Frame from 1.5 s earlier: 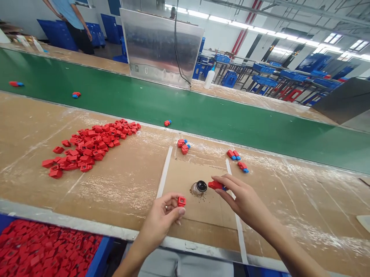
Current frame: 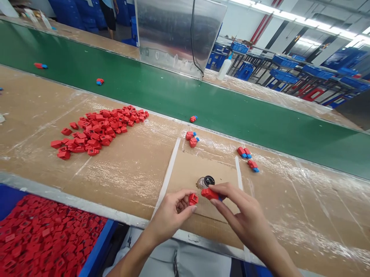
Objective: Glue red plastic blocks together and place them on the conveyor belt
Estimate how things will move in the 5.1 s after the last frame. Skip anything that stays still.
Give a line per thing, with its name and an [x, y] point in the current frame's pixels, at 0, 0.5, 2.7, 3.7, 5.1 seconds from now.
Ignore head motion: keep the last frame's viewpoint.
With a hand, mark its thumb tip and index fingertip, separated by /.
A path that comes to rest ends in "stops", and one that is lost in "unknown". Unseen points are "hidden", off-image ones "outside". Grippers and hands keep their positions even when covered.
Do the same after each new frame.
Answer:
red block with blue tip: [211, 195] [203, 200] hidden hidden hidden
red block with blue tip: [193, 119] [193, 119] [193, 119] [273, 177] [230, 190]
small hollow red block: hidden hidden [129, 154] [165, 177] [189, 200]
left hand: [197, 206]/[200, 196] [197, 208]/[201, 199] [127, 156]/[130, 152] [167, 181]/[170, 177] [192, 207]/[195, 194]
right hand: [216, 198]/[211, 191] [206, 204]/[201, 198] [250, 142]/[249, 138] [237, 181]/[236, 181] [228, 185]/[220, 179]

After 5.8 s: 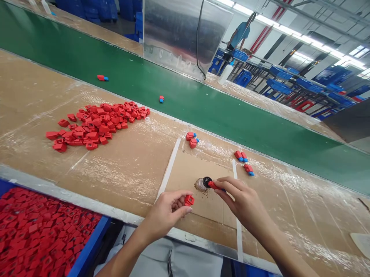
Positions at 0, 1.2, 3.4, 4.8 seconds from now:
red block with blue tip: [215, 185] [200, 200] hidden hidden
red block with blue tip: [161, 99] [161, 99] [161, 99] [232, 185]
left hand: [192, 208]/[196, 196] [194, 210]/[197, 201] [133, 133]/[131, 135] [195, 203]/[196, 202]
right hand: [218, 188]/[213, 187] [203, 205]/[200, 201] [260, 132]/[254, 133] [227, 187]/[224, 175]

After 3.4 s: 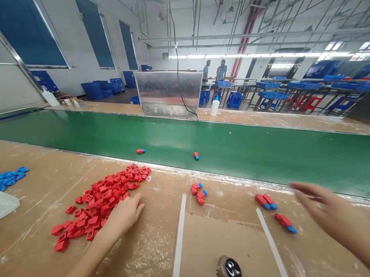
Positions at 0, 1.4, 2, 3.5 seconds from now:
red block with blue tip: [197, 155] outside outside outside
left hand: [140, 203]/[139, 204] outside outside outside
right hand: [279, 181]/[273, 181] outside/[257, 261] outside outside

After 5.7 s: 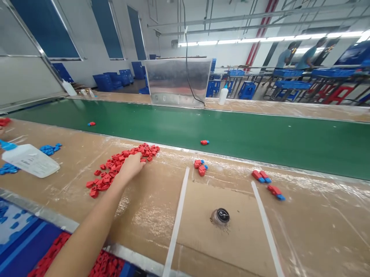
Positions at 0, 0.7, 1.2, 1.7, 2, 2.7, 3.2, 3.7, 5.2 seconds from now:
red block with blue tip: [205, 142] [205, 142] [231, 156] [263, 218] [242, 224] [226, 223] [224, 223] [226, 220] [219, 249]
small hollow red block: hidden [164, 191] [179, 203] [209, 232] [206, 235] [207, 239] [208, 240] [207, 239] [214, 245]
left hand: [148, 160]/[144, 156] [168, 189]/[169, 192] [182, 207]/[182, 204] [216, 239]/[214, 236] [212, 244]/[211, 237] [213, 248]/[213, 242] [214, 249]/[213, 244] [214, 250]/[212, 242] [222, 256]/[223, 249]

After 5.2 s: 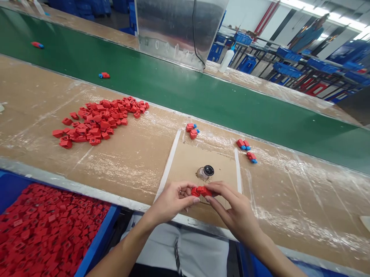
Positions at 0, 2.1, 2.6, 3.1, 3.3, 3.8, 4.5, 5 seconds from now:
red block with blue tip: [251, 157] [251, 157] [247, 157] [251, 166] [243, 162] [217, 172] [213, 174] [212, 174]
small hollow red block: hidden [141, 132] [141, 160] [165, 156] [177, 169] [191, 184] [192, 188] [191, 188]
left hand: [202, 198]/[202, 194] [149, 135]/[146, 132] [158, 159]/[153, 170] [168, 157]/[170, 155] [185, 173]/[182, 168] [196, 192]/[195, 184] [196, 194]/[195, 189] [197, 195]/[195, 191]

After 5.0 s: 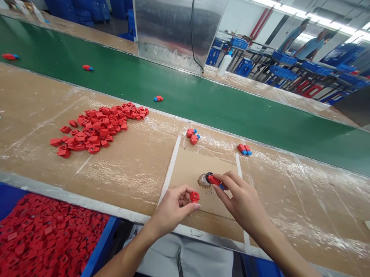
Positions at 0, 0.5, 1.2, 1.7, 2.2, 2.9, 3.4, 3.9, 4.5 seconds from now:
red block with blue tip: [216, 182] [215, 182] [218, 191] [208, 198] [202, 204] [207, 204] hidden hidden hidden
red block with blue tip: [158, 99] [158, 99] [158, 99] [158, 99] [158, 99] [158, 99] [158, 99] [158, 99] [212, 115]
left hand: [200, 205]/[199, 200] [200, 204]/[198, 200] [200, 204]/[203, 195] [201, 206]/[204, 199] [196, 209]/[201, 212] [202, 210]/[204, 201] [137, 111]/[137, 108] [139, 122]/[144, 121] [144, 145]/[152, 156]
right hand: [216, 184]/[213, 179] [216, 185]/[213, 179] [221, 194]/[217, 184] [210, 202]/[204, 192] [207, 209]/[200, 206] [208, 207]/[202, 206] unknown

